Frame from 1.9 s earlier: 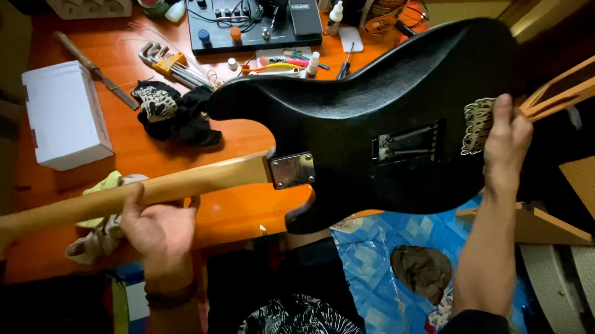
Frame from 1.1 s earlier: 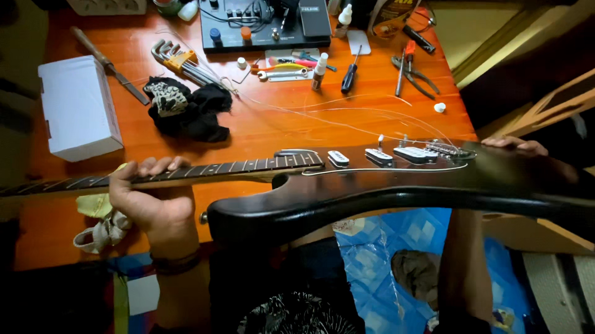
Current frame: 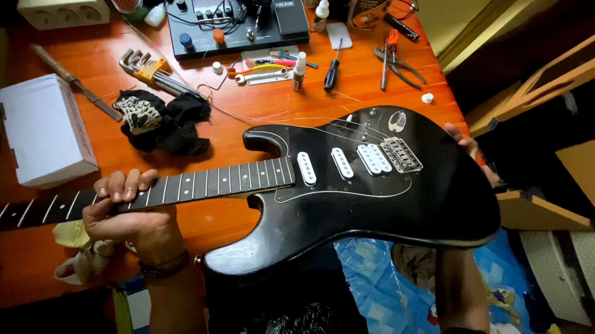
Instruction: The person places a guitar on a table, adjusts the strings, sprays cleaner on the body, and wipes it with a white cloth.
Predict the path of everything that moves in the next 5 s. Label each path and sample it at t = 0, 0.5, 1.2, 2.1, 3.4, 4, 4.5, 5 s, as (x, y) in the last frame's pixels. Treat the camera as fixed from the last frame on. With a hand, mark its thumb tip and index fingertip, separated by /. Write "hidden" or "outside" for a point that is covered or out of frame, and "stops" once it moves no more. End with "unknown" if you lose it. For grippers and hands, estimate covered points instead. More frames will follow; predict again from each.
black electric guitar: (325, 176) (323, 179) (320, 174) (321, 171) (331, 166) (337, 164) (333, 170) (329, 169)
white and yellow cloth: (86, 252) (86, 252) (86, 252) (86, 252) (86, 252) (86, 252) (106, 241) (106, 240)
loose guitar strings: (265, 121) (260, 118) (262, 112) (255, 110) (252, 97) (248, 99) (246, 106) (250, 105)
left hand: (107, 203)/(106, 203) (123, 205)/(118, 196) (137, 193)/(135, 184) (137, 195)/(137, 188) (151, 187)/(147, 180) (164, 183)/(176, 176) (141, 235)/(98, 220) (109, 260)/(94, 246)
right hand: (451, 158)/(452, 133) (453, 167)/(444, 131) (435, 159)/(437, 129) (417, 143)/(429, 124) (341, 143)/(350, 103) (227, 193)/(208, 161) (232, 198)/(211, 167) (228, 196)/(213, 171)

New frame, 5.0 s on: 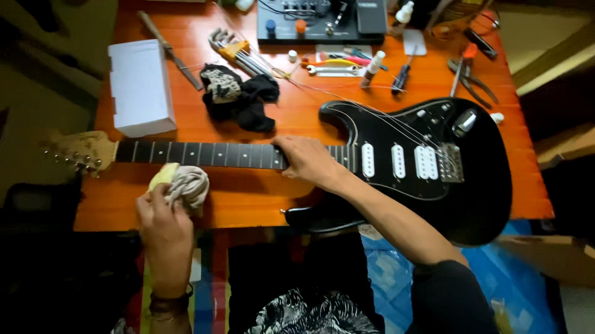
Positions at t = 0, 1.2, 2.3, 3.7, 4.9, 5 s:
white and yellow cloth: (182, 186) (521, 141) (519, 144) (524, 149) stops
black patterned cloth: (238, 96) (243, 92) (439, 37) (426, 76) stops
loose guitar strings: (321, 92) (321, 85) (321, 85) (314, 88) (320, 64) (322, 63)
left hand: (180, 204)/(172, 189) (249, 116)/(233, 86) (432, 5)/(434, 0) (285, 78)/(289, 70) (280, 42)/(286, 39) (282, 36)/(286, 36)
right hand: (285, 172)/(276, 146) (514, 153)/(532, 135) (534, 149)/(534, 136) (551, 158)/(548, 146) (543, 155)/(541, 146) (545, 155)/(543, 146)

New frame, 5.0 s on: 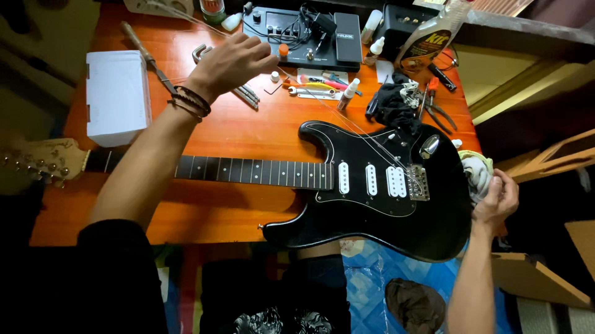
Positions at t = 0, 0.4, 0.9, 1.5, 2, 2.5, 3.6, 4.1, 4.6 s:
white cardboard box: (118, 96) (118, 96) (118, 96) (118, 96) (118, 96) (118, 96) (112, 94) (137, 151) (151, 167)
loose guitar strings: (302, 87) (294, 85) (290, 87) (285, 103) (239, 136) stops
left hand: (265, 60)/(269, 60) (270, 69)/(255, 60) (254, 66)/(254, 66) (252, 85)/(256, 91) (197, 103)/(196, 85) (101, 206)/(109, 192) (142, 130)/(101, 123) (153, 202)/(80, 175) (177, 220)/(105, 194)
right hand: (498, 179)/(495, 172) (495, 179)/(492, 173) (498, 179)/(495, 171) (473, 177)/(487, 165) (358, 186)/(360, 170) (229, 182)/(202, 146) (212, 173)/(211, 138) (212, 177)/(213, 144) (217, 188)/(206, 156)

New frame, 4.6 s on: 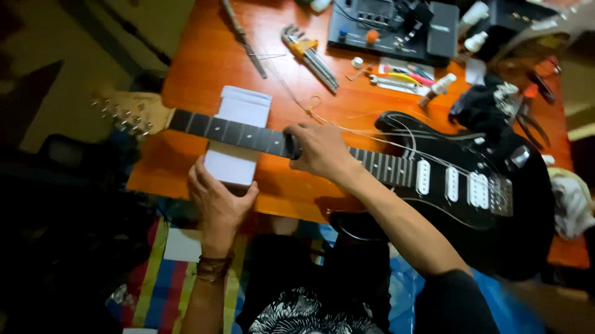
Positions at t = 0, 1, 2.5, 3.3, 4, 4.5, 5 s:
white cardboard box: (238, 135) (245, 135) (252, 144) stops
left hand: (254, 188)/(201, 153) (259, 180)/(212, 156) (346, 241)/(346, 211) (373, 253)/(369, 215) outside outside outside
right hand: (292, 165)/(287, 132) (288, 160)/(275, 138) (500, 267)/(516, 249) (496, 268)/(523, 251) (402, 286)/(434, 279) (399, 283)/(430, 272) (426, 296)/(450, 289)

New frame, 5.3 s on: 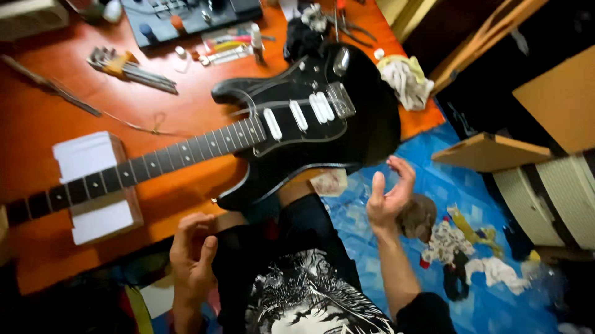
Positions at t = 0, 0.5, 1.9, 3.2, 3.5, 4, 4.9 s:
loose guitar strings: (172, 133) (172, 133) (189, 101) (175, 3) outside outside outside
left hand: (209, 237)/(209, 221) (224, 194)/(216, 180) (174, 118)/(168, 85) outside unknown
right hand: (384, 173)/(398, 160) (302, 101)/(292, 71) (231, 93)/(232, 92) (189, 20)/(195, 28) outside/(205, 0) outside outside

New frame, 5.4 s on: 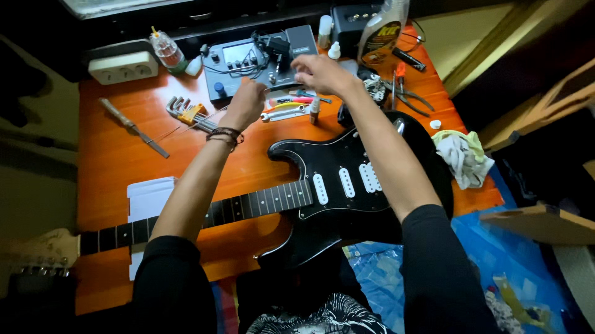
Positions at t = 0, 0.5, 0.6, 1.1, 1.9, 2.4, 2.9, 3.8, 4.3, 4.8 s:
loose guitar strings: (277, 83) (285, 96) (281, 102) (277, 110) (284, 114) (274, 119) stops
small spray bottle with white cap: (314, 109) (314, 109) (314, 109) (314, 109) (314, 109) (314, 109) (314, 109) (292, 129) (267, 147) (353, 257)
left hand: (264, 91)/(269, 95) (258, 104)/(263, 101) (259, 105)/(264, 101) (261, 115)/(263, 104) (289, 146)/(275, 110) (286, 181)/(290, 150) (279, 201)/(284, 181) (272, 137)/(271, 131) (247, 149)/(238, 152) (327, 237)/(314, 249)
right hand: (297, 77)/(293, 69) (408, 119)/(405, 107) (411, 143)/(410, 131) (390, 171)/(389, 167) (380, 167)/(379, 166) (376, 169)/(376, 161) (366, 207)/(366, 199) (355, 233)/(354, 229) (345, 238)/(344, 233) (326, 251)/(341, 224)

